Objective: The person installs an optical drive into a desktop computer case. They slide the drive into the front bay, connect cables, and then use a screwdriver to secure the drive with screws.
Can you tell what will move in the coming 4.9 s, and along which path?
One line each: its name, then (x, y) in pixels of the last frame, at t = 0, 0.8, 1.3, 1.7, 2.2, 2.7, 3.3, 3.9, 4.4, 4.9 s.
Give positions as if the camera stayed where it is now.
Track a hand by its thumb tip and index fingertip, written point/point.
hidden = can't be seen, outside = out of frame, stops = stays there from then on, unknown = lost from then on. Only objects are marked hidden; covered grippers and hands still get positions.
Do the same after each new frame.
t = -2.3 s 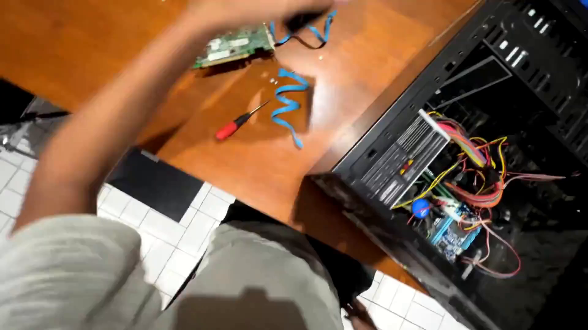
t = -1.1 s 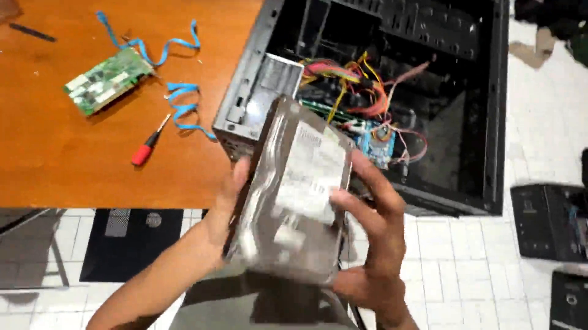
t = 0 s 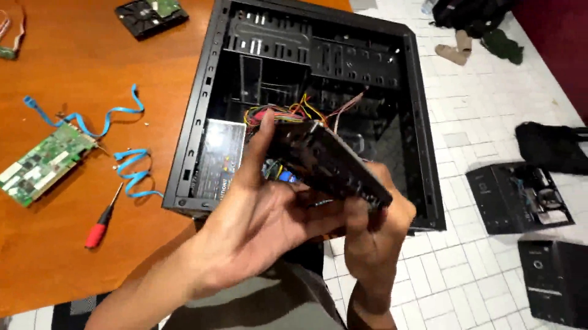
hard drive with silver labelled lid: (329, 165) (391, 125) (366, 123) (355, 123) (338, 113) (332, 109) (337, 107) (334, 114) (330, 109) (328, 114)
bundle of multicoloured power cables: (285, 116) (285, 116) (285, 116) (294, 128) (284, 129) (278, 130) (279, 128) (274, 136) stops
left hand: (267, 116)/(348, 170) (417, 127)/(380, 136) (325, 43)/(331, 51) (303, 151)/(316, 128) (299, 175)/(317, 129) (298, 175)/(316, 132) (310, 174)/(320, 125) (296, 198)/(315, 140) (298, 191)/(315, 144) (292, 190)/(310, 141)
right hand: (357, 198)/(342, 176) (396, 153)/(389, 152) (371, 131)/(367, 138) (369, 126)/(372, 126) (345, 118)/(349, 116) (335, 115)/(341, 109) (346, 138)/(347, 104) (334, 131)/(340, 137) (323, 117)/(331, 124) (327, 131)/(340, 129)

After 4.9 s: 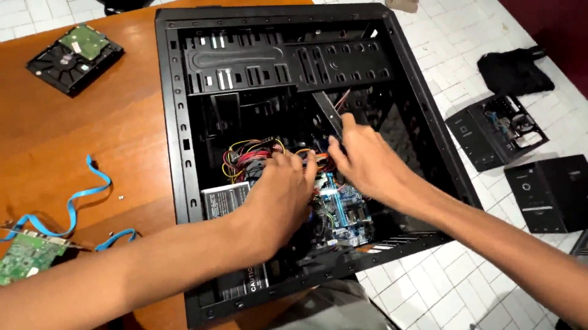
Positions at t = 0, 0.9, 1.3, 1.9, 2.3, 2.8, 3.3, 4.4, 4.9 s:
hard drive with silver labelled lid: (325, 121) (330, 123) (316, 122) (319, 122) (324, 122) (341, 125) (329, 126) (325, 120) (318, 121)
bundle of multicoloured power cables: (265, 159) (269, 166) (260, 165) (279, 163) (278, 163) (292, 171) (279, 170) (272, 168) (275, 177)
left hand: (306, 211)/(310, 152) (298, 184)/(309, 168) (290, 189)/(296, 172) (314, 150)/(309, 111) (320, 155)/(315, 116) (317, 171)/(315, 153) (317, 202)/(318, 179) (307, 208)/(314, 171) (308, 221)/(317, 180)
right hand: (331, 142)/(341, 133) (332, 143)/(337, 136) (320, 143)/(327, 130) (321, 145)/(332, 140) (328, 152)/(340, 144) (342, 145)/(357, 134) (335, 137)/(346, 131) (329, 134)/(337, 134) (323, 135)/(333, 130)

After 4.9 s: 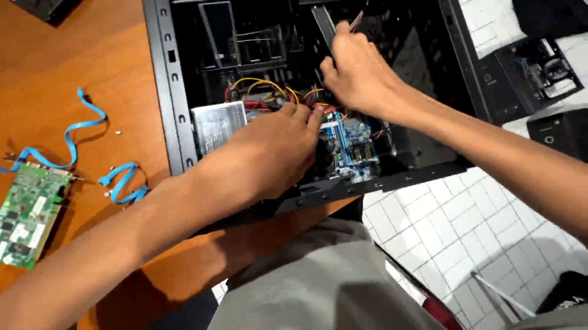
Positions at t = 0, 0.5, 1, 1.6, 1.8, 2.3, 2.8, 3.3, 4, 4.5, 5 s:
hard drive with silver labelled lid: (324, 39) (337, 34) (328, 31) (330, 33) (329, 34) (329, 34) (333, 31) (334, 29) (319, 33) (323, 30) (326, 31)
bundle of multicoloured power cables: (276, 99) (275, 94) (274, 95) (275, 96) (274, 95) (274, 94) (277, 94) (279, 96) (284, 109) (287, 95) (284, 86)
left hand: (311, 150)/(322, 106) (312, 146)/(320, 102) (321, 144)/(328, 103) (316, 146)/(326, 101) (317, 147)/(326, 102) (317, 149)/(324, 102) (317, 151)/(326, 101) (313, 149)/(323, 101) (304, 158)/(311, 141) (310, 141)/(318, 128) (327, 74)/(309, 66)
right hand: (329, 55)/(341, 50) (335, 49)/(347, 44) (326, 39)/(334, 37) (333, 48)/(339, 48) (333, 49)/(338, 48) (333, 48)/(337, 47) (333, 47)/(340, 47) (339, 55)/(342, 31) (326, 43)/(330, 18) (300, 33)/(322, 42) (313, 29)/(324, 39)

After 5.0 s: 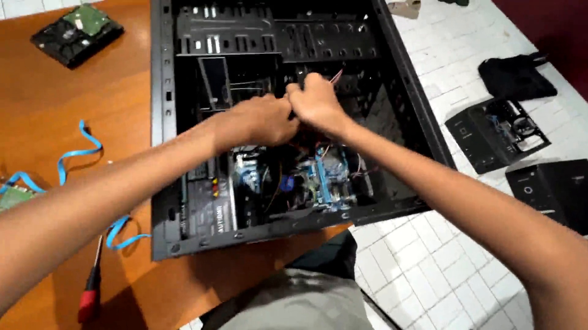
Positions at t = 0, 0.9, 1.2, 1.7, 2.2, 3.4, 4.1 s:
hard drive with silver labelled lid: (301, 84) (295, 86) (298, 80) (305, 79) (306, 73) (299, 80) (302, 81)
open black computer case: (289, 105) (289, 105) (289, 105) (295, 112) (291, 111) (298, 97) (298, 92)
bundle of multicoloured power cables: (266, 128) (247, 129) stops
left hand: (300, 119)/(287, 112) (307, 97)/(290, 103) (308, 94)/(291, 96) (321, 94)/(291, 92) (319, 88)/(296, 91) (289, 109)/(293, 97) (321, 102)/(284, 81)
right hand: (290, 82)/(301, 91) (318, 112)/(314, 86) (451, 118)/(424, 92) (431, 111)/(413, 86) (435, 117)/(416, 95) (448, 112)/(427, 90) (450, 110)/(426, 92)

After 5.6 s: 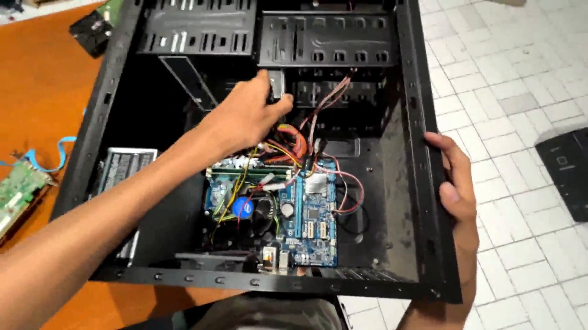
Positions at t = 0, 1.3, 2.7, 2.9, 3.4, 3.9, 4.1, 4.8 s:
hard drive with silver labelled lid: (276, 87) (265, 75) (259, 76) (260, 79) (256, 97) (230, 124) (236, 108) (253, 89)
open black computer case: (257, 128) (254, 130) (260, 137) (256, 136) (249, 132) (226, 132) stops
bundle of multicoloured power cables: (271, 145) (271, 145) (271, 145) (271, 145) (271, 145) (218, 159) (215, 135) (227, 138)
left hand: (285, 102)/(266, 108) (283, 94)/(262, 94) (279, 129)/(257, 123) (279, 134)/(256, 124) (274, 154)/(249, 123) (259, 206)/(261, 171) (244, 195)/(259, 154) (277, 72)/(308, 24)
right hand: (444, 192)/(428, 135) (447, 193)/(435, 143) (441, 167)/(438, 151) (435, 169)/(437, 152) (434, 184)/(423, 133) (243, 128)/(288, 144) (229, 113)/(268, 122) (251, 90)/(276, 101)

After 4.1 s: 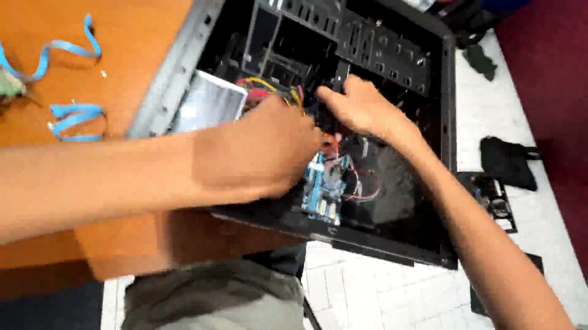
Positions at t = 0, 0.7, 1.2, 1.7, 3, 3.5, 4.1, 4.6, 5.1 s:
hard drive with silver labelled lid: (335, 87) (338, 76) (338, 80) (374, 87) (392, 80) (394, 120) (358, 115) (329, 97) (320, 92)
bundle of multicoloured power cables: (276, 101) (288, 109) (288, 109) (288, 109) (288, 109) (288, 109) (275, 129) (269, 121) (269, 121)
left hand: (291, 164)/(317, 133) (319, 66)/(363, 40) (321, 66)/(361, 39) (325, 62)/(366, 37) (358, 91)/(370, 64) (347, 111)/(339, 75) (301, 198)/(288, 177) (300, 193)/(292, 168) (295, 194)/(291, 172)
right hand: (319, 88)/(341, 108) (329, 76)/(340, 93) (324, 84)/(339, 101) (388, 86)/(370, 105) (388, 117)/(387, 91) (388, 112)/(394, 123) (361, 101)/(364, 113) (341, 87)/(346, 107) (328, 87)/(337, 99)

